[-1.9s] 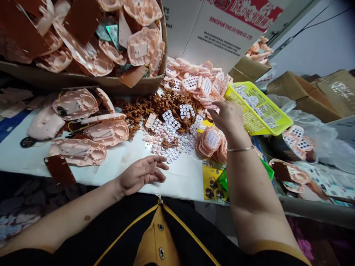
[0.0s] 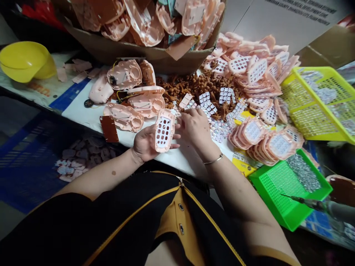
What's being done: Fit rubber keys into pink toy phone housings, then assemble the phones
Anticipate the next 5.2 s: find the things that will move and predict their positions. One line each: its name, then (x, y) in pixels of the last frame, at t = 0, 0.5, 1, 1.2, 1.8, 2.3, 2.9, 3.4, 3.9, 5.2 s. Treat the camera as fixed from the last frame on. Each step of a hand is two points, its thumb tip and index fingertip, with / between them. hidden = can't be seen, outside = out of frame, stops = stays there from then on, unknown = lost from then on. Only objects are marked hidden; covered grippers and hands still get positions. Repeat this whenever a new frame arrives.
pink toy phone housing: (164, 132) (168, 132) (172, 136) (172, 137) (171, 134) (174, 141) (174, 136) (170, 134) (176, 139) (176, 140)
left hand: (159, 129)/(174, 123) (163, 132)/(174, 121) (173, 152)/(177, 121) (173, 153)/(177, 120) (166, 144)/(175, 121) (169, 150)/(180, 130) (173, 142)/(180, 128) (166, 136)/(176, 122) (173, 137)/(185, 128) (171, 138)/(183, 131)
right hand: (180, 120)/(179, 123) (189, 127)/(190, 130) (181, 145)/(185, 156) (179, 146)/(182, 156) (181, 152)/(175, 146) (182, 158)/(174, 151) (178, 151)/(176, 149) (172, 168)/(171, 150) (207, 130)/(201, 123) (208, 131)/(211, 125)

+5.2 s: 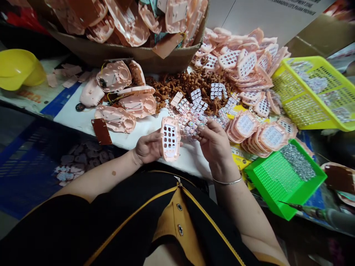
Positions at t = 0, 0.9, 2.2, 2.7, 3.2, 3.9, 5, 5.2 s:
pink toy phone housing: (170, 139) (169, 139) (272, 137) stops
pink toy phone housing: (287, 126) (287, 126) (287, 126) (287, 126) (288, 124) hidden (163, 144) (149, 137)
white rubber keypad: (194, 125) (167, 139) hidden hidden hidden hidden hidden hidden
left hand: (161, 137)/(175, 128) (160, 136)/(170, 132) (173, 135)/(184, 129) (173, 132)/(182, 128) (173, 131)/(181, 127) (172, 132)/(183, 128) (166, 153)/(179, 131) (137, 137)/(163, 121)
right hand: (199, 127)/(202, 121) (172, 156)/(167, 142) (323, 105)/(316, 104) (281, 127)/(290, 131) (290, 129)/(294, 132) unknown

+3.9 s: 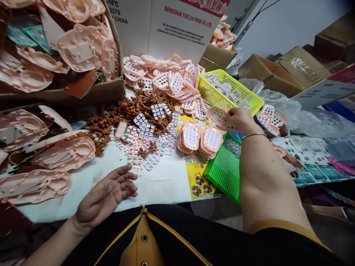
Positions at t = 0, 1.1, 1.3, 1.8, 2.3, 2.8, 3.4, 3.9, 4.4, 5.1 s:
pink toy phone housing: hidden (97, 212) (63, 224) (79, 198) (77, 198) (82, 204) (85, 199) (92, 194) (94, 192) (89, 202)
small pink key strip: hidden hidden hidden hidden (134, 153) (103, 207) (105, 200) (106, 199) stops
left hand: (113, 183)/(130, 166) (100, 226)/(124, 176) (42, 232)/(101, 171) (50, 193)/(110, 165) (50, 198)/(111, 167) (69, 187)/(122, 169) (65, 178)/(115, 167) (64, 179)/(115, 163) (69, 175)/(117, 161) (64, 176)/(114, 163)

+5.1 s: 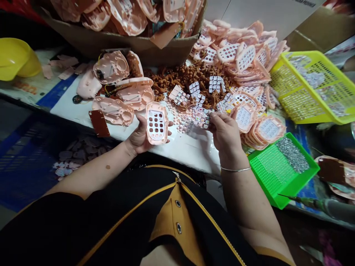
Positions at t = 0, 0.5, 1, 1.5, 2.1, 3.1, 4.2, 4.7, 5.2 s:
pink toy phone housing: (157, 123) (158, 124) (160, 128) (160, 126) (257, 110) (248, 118) stops
white rubber keypad: (202, 119) (193, 115) (158, 122) (158, 124) hidden hidden hidden hidden hidden
small flat pink tab: (175, 92) (175, 92) (175, 92) (175, 92) (175, 92) hidden (49, 46) hidden hidden
left hand: (139, 104)/(167, 113) (141, 106)/(169, 116) (145, 109)/(172, 121) (147, 108)/(173, 119) (149, 104)/(171, 116) (152, 113)/(172, 121) (30, 9)/(72, 56) (150, 117)/(153, 120) (170, 137)/(172, 137)
right hand: (209, 111)/(208, 118) (194, 119)/(197, 119) (170, 130)/(163, 130) (157, 147)/(154, 133) (251, 121)/(247, 116) (169, 95)/(172, 97) (178, 127)/(173, 127) (230, 83)/(227, 87) (250, 91)/(254, 94)

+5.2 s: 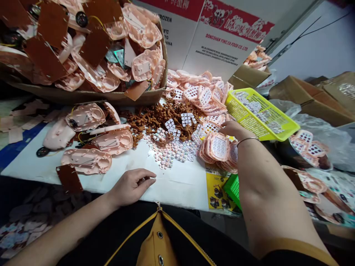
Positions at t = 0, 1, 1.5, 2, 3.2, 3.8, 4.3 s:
pink toy phone housing: (215, 124) (148, 199) (126, 176) (128, 172) (145, 177) stops
left hand: (153, 180)/(156, 178) (149, 180)/(167, 183) (112, 156)/(143, 158) (117, 159)/(141, 158) (139, 163)/(156, 162) (136, 171)/(156, 163) (138, 176)/(156, 165)
right hand: (215, 122)/(219, 124) (163, 184)/(152, 185) (162, 161)/(164, 161) (158, 160)/(159, 160) (153, 207)/(147, 197) (185, 142)/(180, 136) (181, 133)/(179, 132)

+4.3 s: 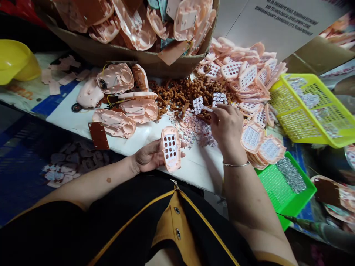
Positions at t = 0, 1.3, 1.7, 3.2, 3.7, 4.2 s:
pink toy phone housing: (171, 149) (169, 144) (171, 148) (252, 134) stops
white rubber keypad: (207, 109) (168, 145) (171, 148) hidden hidden hidden
left hand: (162, 144)/(178, 140) (160, 144)/(173, 144) (162, 147)/(178, 148) (180, 147)/(184, 148) stops
right hand: (210, 113)/(207, 112) (166, 168)/(163, 146) (166, 169)/(165, 152) unknown

